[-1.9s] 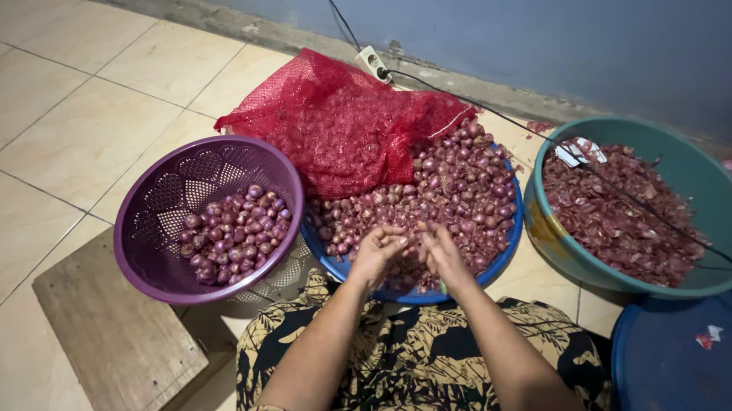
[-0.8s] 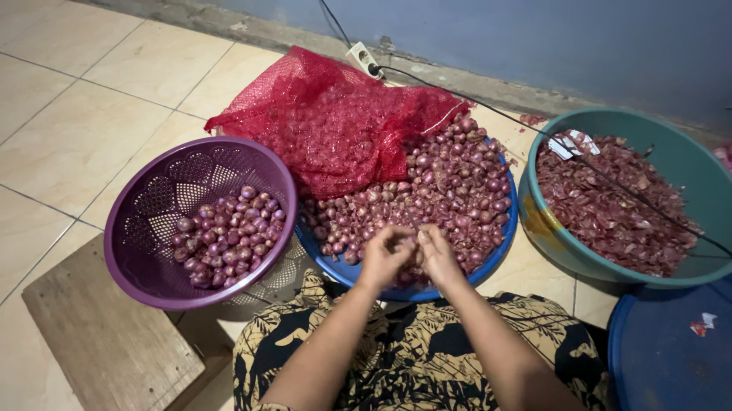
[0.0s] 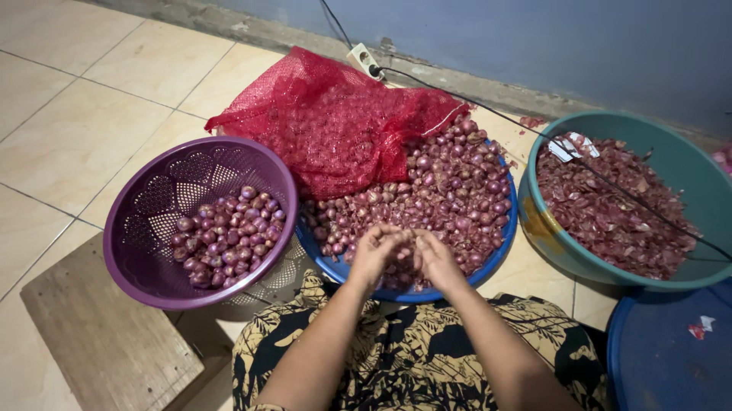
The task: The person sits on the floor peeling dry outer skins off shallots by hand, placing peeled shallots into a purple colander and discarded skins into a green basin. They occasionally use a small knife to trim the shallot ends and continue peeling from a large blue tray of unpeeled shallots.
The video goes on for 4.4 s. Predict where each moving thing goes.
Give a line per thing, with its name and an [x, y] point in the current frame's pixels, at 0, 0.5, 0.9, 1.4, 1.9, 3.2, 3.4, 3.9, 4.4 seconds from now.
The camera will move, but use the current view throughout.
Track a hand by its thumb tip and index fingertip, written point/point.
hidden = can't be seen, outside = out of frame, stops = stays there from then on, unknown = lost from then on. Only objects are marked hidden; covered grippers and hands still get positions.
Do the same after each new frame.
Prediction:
small knife with green handle: [411, 238] [413, 240] [414, 240] [410, 238] hidden [432, 240] [429, 238] [422, 245] [420, 244]
left hand: [400, 236]/[401, 230] [395, 235]/[398, 228] [392, 233]/[394, 226] [392, 233]/[393, 226] [393, 234]/[392, 230] [409, 251]/[408, 235] [402, 245]/[402, 231] [398, 241]/[396, 223] [395, 236]/[396, 226]

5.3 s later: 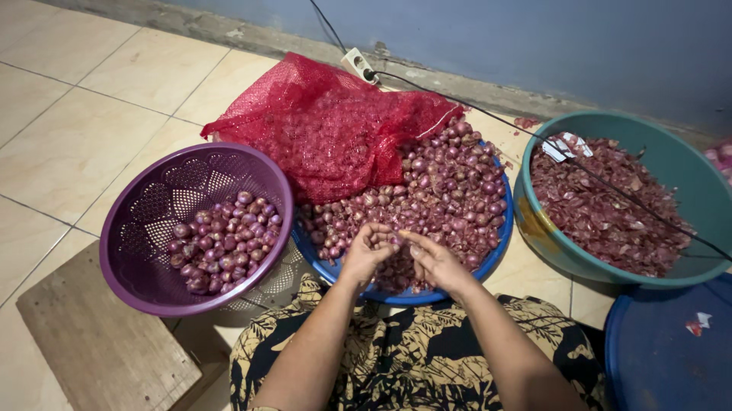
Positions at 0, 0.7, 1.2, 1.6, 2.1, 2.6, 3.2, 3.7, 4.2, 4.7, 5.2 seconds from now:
plump purple shallot: hidden hidden hidden [368, 244] [396, 243] [394, 242] [404, 246] [392, 242] [404, 251] [404, 246] [395, 241]
left hand: [396, 245]/[389, 228] [391, 245]/[384, 232] [350, 237]/[352, 228] [378, 244]/[376, 234] [395, 245]/[398, 234] [392, 242]/[391, 232] [404, 251]/[402, 237] [390, 241]/[391, 235] [407, 255]/[405, 247] [402, 251]/[403, 243] [396, 247]/[396, 240]

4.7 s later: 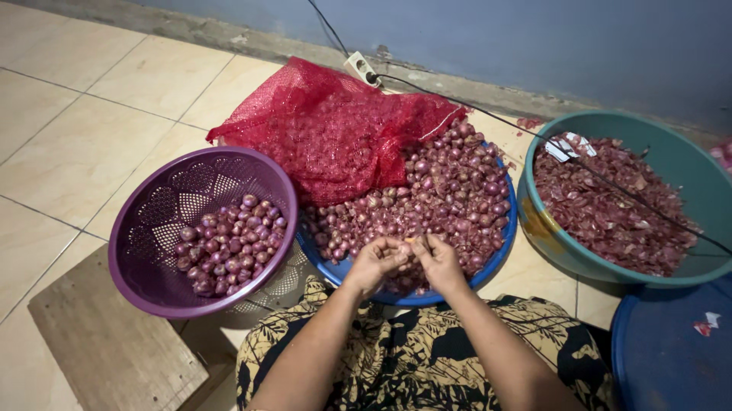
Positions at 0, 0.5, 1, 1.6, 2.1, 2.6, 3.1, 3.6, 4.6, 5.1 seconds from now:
small knife with green handle: hidden hidden hidden [421, 243] [418, 244] [430, 264] [429, 249] [437, 245] [417, 250] [413, 246]
plump purple shallot: [406, 248] [397, 243] [398, 244] [395, 236] [397, 239] [399, 244] [399, 247] hidden hidden hidden
left hand: [404, 253]/[405, 245] [398, 249]/[398, 242] [398, 248]/[400, 238] [389, 239]/[390, 228] [390, 241]/[389, 234] [391, 248]/[393, 234] [393, 246]/[395, 237] [316, 219]/[306, 201] [400, 242]/[399, 244] [402, 243]/[404, 237]
right hand: [413, 241]/[407, 237] [416, 252]/[406, 243] [421, 250]/[412, 239] [423, 245]/[414, 232] [419, 243]/[410, 235] [422, 248]/[412, 236] [411, 247]/[411, 245] [427, 239]/[416, 239] [397, 255]/[402, 239] [411, 245]/[410, 243]

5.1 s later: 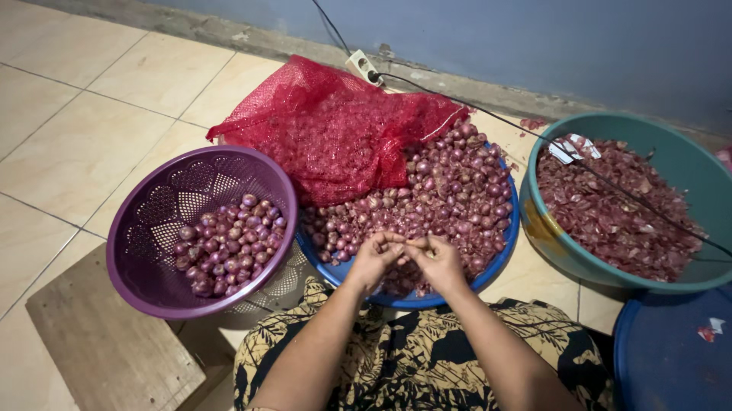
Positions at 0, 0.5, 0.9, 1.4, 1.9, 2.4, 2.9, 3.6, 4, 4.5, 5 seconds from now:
small knife with green handle: [413, 249] [408, 246] hidden hidden hidden hidden [431, 242] hidden hidden [381, 208] [372, 210]
small reddish shallot: [406, 245] [399, 242] [410, 247] [409, 247] [401, 242] [409, 248] [388, 239] [371, 230] hidden hidden hidden
left hand: [402, 245]/[403, 240] [399, 242]/[395, 236] [407, 249]/[404, 242] [404, 248]/[403, 242] [401, 247]/[396, 238] [410, 253]/[408, 243] [394, 236]/[400, 232] [384, 220]/[384, 216] [395, 229]/[390, 228] [396, 227]/[392, 223] [385, 226]/[378, 221]
right hand: [411, 247]/[409, 245] [412, 251]/[409, 241] [415, 245]/[409, 239] [415, 247]/[409, 240] [414, 252]/[408, 237] [421, 244]/[414, 234] [411, 252]/[411, 244] [420, 243]/[423, 231] [406, 241]/[416, 226] [412, 253]/[427, 219] [397, 247]/[395, 236]

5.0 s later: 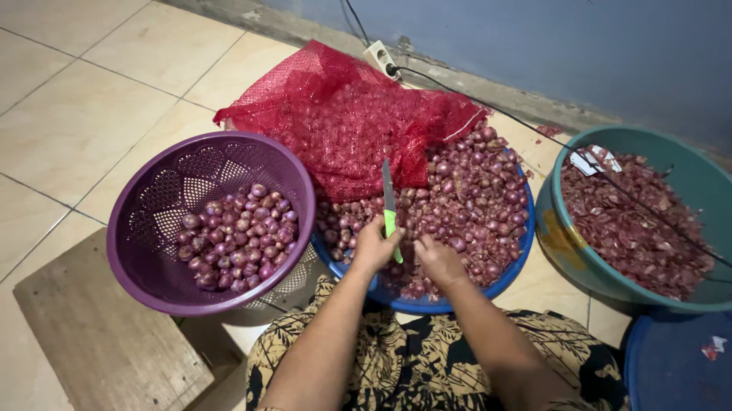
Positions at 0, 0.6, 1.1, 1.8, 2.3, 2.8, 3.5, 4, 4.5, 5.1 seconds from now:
small knife with green handle: [390, 211] [398, 222] [397, 214] [396, 216] [397, 216] [398, 224] [437, 244] [421, 225] [426, 223] [486, 239]
handful of dry shallot skins: [421, 247] [499, 233] [607, 205] hidden hidden hidden hidden hidden hidden hidden
handful of dry shallot skins: hidden hidden hidden hidden [398, 281] [414, 272] [439, 265] [465, 251] hidden hidden
left hand: [404, 229]/[396, 223] [410, 243]/[401, 232] [410, 234]/[400, 227] [406, 236]/[397, 223] [406, 237]/[395, 224] [406, 244]/[399, 230] [433, 266]/[429, 245] [424, 245]/[419, 238] [428, 243]/[425, 236] [427, 246]/[426, 235]
right hand: [413, 251]/[412, 240] [498, 200]/[499, 207] [568, 214]/[580, 198] [454, 271]/[451, 273] [390, 302]/[383, 281] [412, 254]/[408, 273] [436, 254]/[427, 241] [470, 238]/[466, 230] [498, 221]/[506, 207] [498, 212]/[479, 211]

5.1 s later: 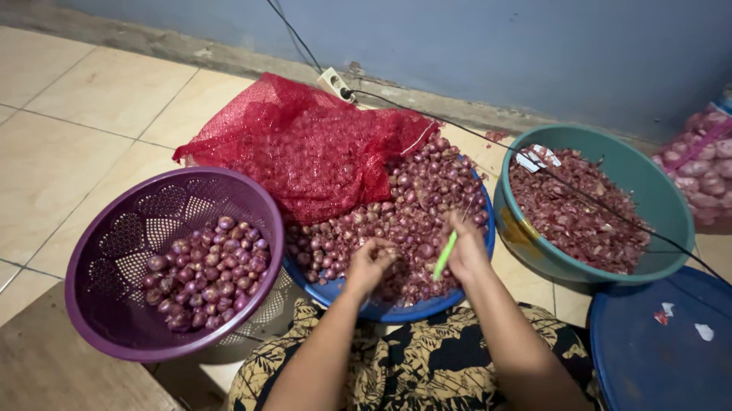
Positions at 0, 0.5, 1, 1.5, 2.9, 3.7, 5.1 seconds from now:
small knife with green handle: [451, 240] hidden hidden hidden [437, 286] [441, 284] hidden
small reddish shallot: [385, 253] [389, 244] [388, 243] [388, 245] [364, 245] hidden hidden
left hand: [397, 254]/[395, 244] [388, 249]/[389, 236] [388, 248]/[386, 238] [385, 246]/[390, 235] [375, 244]/[370, 239] [363, 256]/[368, 247] [395, 258]/[395, 254]
right hand: [458, 213]/[440, 215] [404, 258]/[396, 243] [404, 260]/[397, 242] [413, 254]/[407, 238] [415, 255]/[411, 244] [416, 252]/[409, 248] [396, 269]/[400, 252]

